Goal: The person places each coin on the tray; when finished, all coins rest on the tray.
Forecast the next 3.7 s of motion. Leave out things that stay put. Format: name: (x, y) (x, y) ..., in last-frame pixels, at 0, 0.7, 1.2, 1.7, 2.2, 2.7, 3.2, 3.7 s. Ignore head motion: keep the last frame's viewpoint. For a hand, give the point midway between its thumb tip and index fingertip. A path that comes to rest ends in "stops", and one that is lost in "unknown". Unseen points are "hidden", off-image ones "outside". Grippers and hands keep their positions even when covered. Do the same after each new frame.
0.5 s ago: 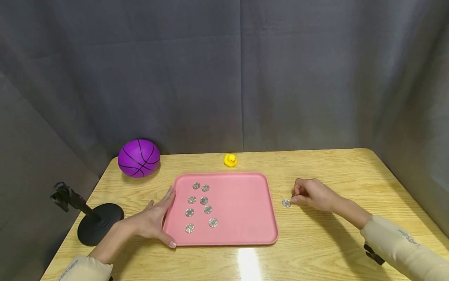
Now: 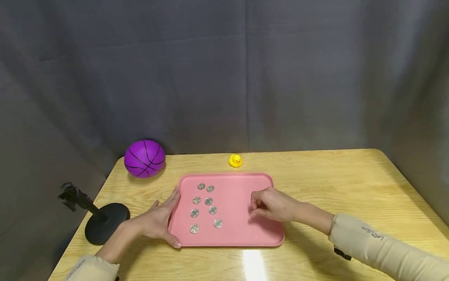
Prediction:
silver coin: (292, 204) (292, 204) (292, 204) (291, 204) (290, 204) (292, 203) (267, 191) (248, 203)
right hand: (254, 208) (249, 216) (279, 188) (284, 200) (288, 201) (289, 202) (265, 187) (248, 199)

